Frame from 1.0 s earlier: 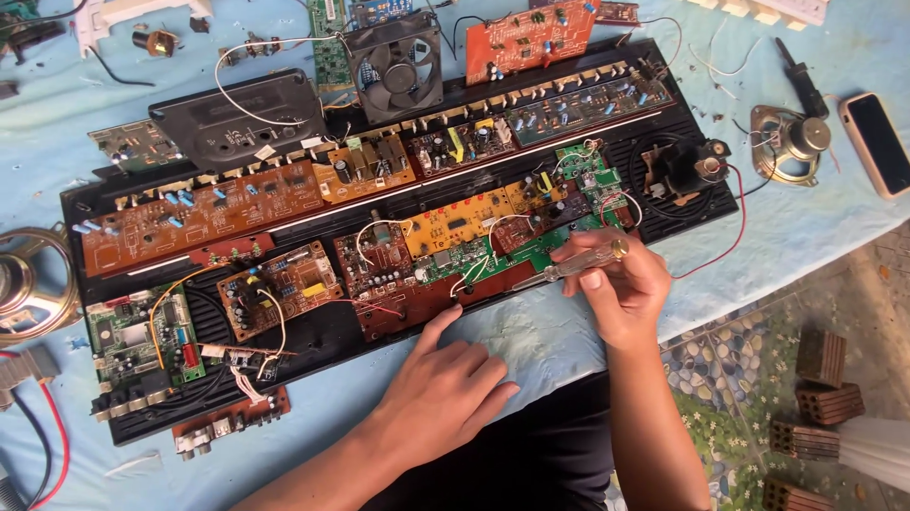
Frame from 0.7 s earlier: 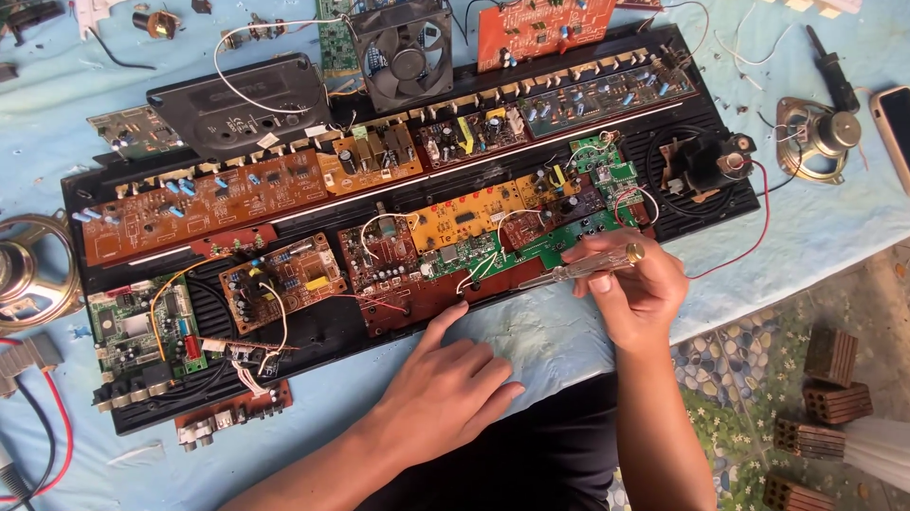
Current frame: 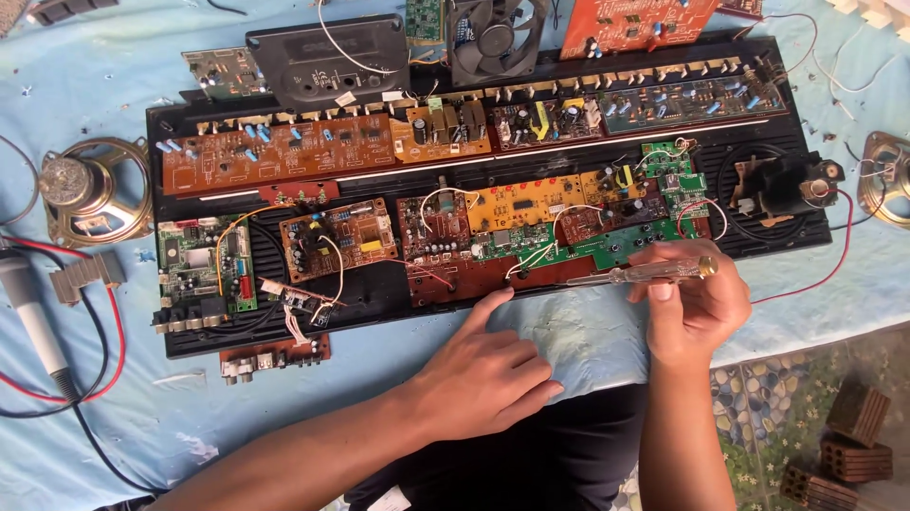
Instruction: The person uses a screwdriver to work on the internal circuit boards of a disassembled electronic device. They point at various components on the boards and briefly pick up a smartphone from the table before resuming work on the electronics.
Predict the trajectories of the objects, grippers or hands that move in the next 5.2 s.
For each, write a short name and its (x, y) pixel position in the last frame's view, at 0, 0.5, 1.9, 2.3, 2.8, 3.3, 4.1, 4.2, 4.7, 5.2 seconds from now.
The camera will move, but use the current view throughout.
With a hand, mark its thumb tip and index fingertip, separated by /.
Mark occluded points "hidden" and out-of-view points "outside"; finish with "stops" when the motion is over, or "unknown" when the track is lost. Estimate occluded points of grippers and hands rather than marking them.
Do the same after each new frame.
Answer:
right hand: (659, 277)/(660, 254) (665, 265)/(669, 243) (670, 267)/(678, 242) stops

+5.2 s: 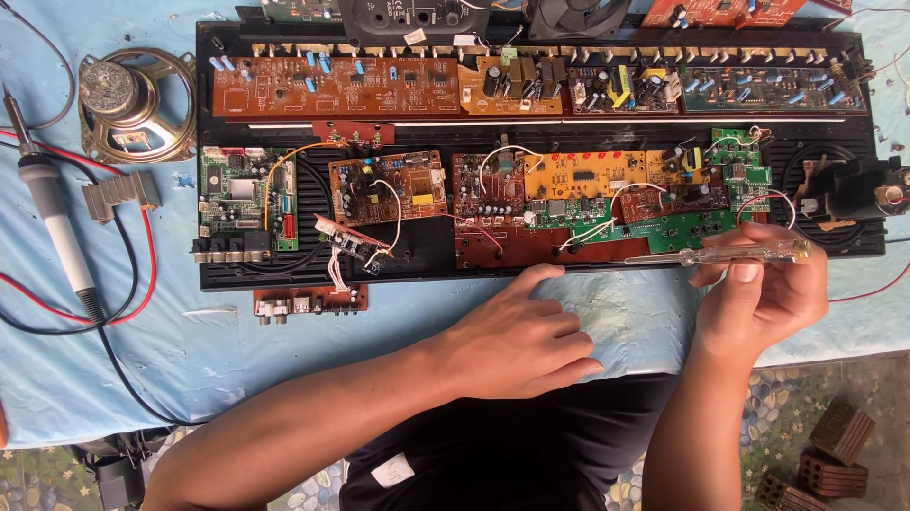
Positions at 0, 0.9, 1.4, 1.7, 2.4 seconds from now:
left hand: (599, 363)/(564, 355) (600, 360)/(564, 356) (604, 368)/(561, 361) (596, 389)/(549, 377) (608, 411)/(538, 394)

